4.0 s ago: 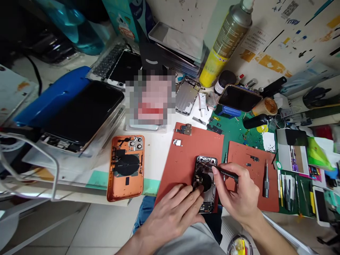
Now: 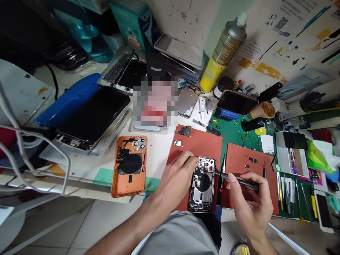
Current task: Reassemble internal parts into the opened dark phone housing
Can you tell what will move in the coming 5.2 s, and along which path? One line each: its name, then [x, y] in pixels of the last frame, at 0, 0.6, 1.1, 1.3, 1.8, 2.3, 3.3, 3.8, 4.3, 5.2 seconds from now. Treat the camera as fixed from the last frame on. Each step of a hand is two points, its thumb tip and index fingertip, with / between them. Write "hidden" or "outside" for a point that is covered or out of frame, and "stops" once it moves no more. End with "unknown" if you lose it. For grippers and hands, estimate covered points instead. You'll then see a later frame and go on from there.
black precision screwdriver: [238, 181] [247, 186] [246, 187] [246, 187] [243, 189] [239, 189] [241, 190] [231, 169] [225, 166] [221, 165]
left hand: [193, 164]/[199, 164] [191, 160]/[195, 165] [173, 150]/[175, 153] [174, 150]/[177, 152] [172, 152]/[176, 151] [173, 154]/[177, 154] [172, 151]/[177, 149] unknown
right hand: [230, 179]/[240, 177] [240, 186]/[249, 183] [240, 186]/[249, 183] [238, 187]/[248, 183] [235, 189]/[245, 185] [232, 191]/[241, 186] [233, 190]/[242, 187] [223, 168]/[227, 166] [218, 164]/[221, 163] [214, 163]/[216, 162]

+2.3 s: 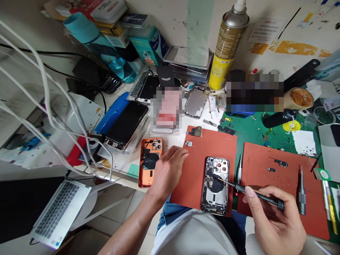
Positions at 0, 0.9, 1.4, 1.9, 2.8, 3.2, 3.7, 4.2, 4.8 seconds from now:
black precision screwdriver: [255, 194] [257, 196] [239, 170] [231, 167] [226, 166] [214, 160] [210, 157] [216, 157] [218, 160]
right hand: [246, 195]/[259, 192] [247, 194]/[259, 192] [231, 168]/[235, 167] [225, 165]/[226, 164] [219, 163]/[220, 162] [213, 163]/[211, 165] [208, 159]/[211, 161] [214, 162]/[211, 158] [214, 161]/[213, 161]

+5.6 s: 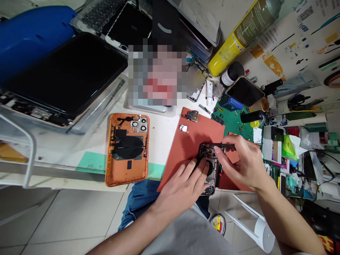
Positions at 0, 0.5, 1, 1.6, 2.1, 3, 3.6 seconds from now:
black precision screwdriver: [223, 145] [228, 146] [241, 148] [242, 161] [249, 191] [259, 195] [263, 197]
left hand: [208, 182]/[206, 165] [208, 183]/[206, 165] [209, 184]/[208, 165] [216, 158]/[219, 160] [240, 148]/[234, 153] [240, 139]/[235, 140] [245, 143]/[241, 142]
right hand: [219, 148]/[220, 146] [220, 147]/[223, 145] [231, 147]/[239, 146] [246, 157]/[244, 158] [255, 188]/[249, 189] [265, 191]/[256, 193] [270, 194]/[261, 195]

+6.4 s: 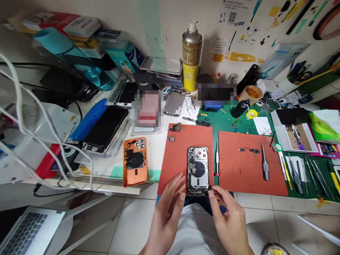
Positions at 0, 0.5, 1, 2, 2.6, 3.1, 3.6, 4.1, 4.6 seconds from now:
opened dark phone housing: [198, 171] [198, 172] [198, 171] [197, 172] [198, 182] [199, 186] [200, 188] [201, 189] [199, 180]
left hand: [183, 194]/[184, 177] [185, 195]/[185, 177] [179, 192]/[181, 181] [184, 191]/[183, 173] [179, 168]/[189, 161] [189, 171]/[205, 165] [189, 175]/[201, 163] [191, 176]/[202, 164] [185, 169]/[200, 158]
right hand: [211, 194]/[210, 189] [210, 192]/[210, 188] [216, 193]/[214, 196] [210, 187]/[207, 181] [210, 195]/[205, 189] [207, 202]/[206, 194] [206, 195]/[199, 185] [204, 189]/[200, 186] [206, 202]/[198, 202]

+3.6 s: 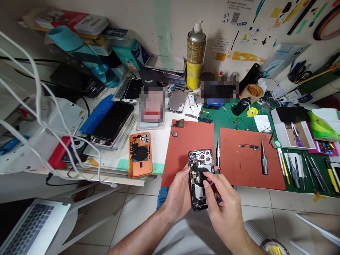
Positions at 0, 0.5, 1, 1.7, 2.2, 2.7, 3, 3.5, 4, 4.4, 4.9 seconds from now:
opened dark phone housing: [201, 179] [202, 180] [201, 172] [196, 169] [193, 168] [206, 169] stops
metal tweezers: hidden hidden hidden [302, 165] [304, 171] [287, 217] [235, 222] [229, 218] stops
right hand: [207, 185]/[201, 176] [206, 179]/[202, 177] [208, 191]/[200, 191] [293, 167]/[298, 168] [302, 167]/[309, 169] [259, 208]/[267, 205] [215, 205]/[218, 203] [210, 203]/[214, 202] stops

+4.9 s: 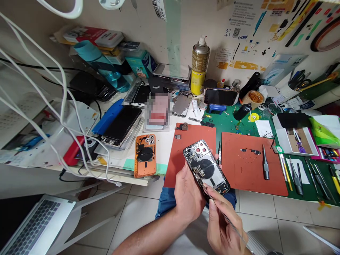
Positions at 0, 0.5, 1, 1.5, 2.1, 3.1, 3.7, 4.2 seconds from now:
opened dark phone housing: [206, 169] [206, 169] [206, 169] [207, 169] [206, 169] [214, 184] [217, 185] [213, 182]
metal tweezers: [228, 219] [228, 218] [228, 219] [228, 219] [229, 221] [316, 217] [290, 188] [314, 179]
left hand: [187, 161]/[202, 150] [187, 162]/[202, 150] [187, 163]/[201, 150] [188, 162]/[204, 150] [188, 161]/[204, 151] [216, 170]/[213, 165] [221, 170]/[212, 163] [222, 172]/[211, 163]
right hand: [212, 205]/[215, 202] [211, 204]/[215, 201] [211, 204]/[215, 201] [212, 203]/[216, 201] [213, 209]/[218, 205] [308, 219]/[311, 214] [291, 200]/[294, 191] [316, 183]/[312, 177]

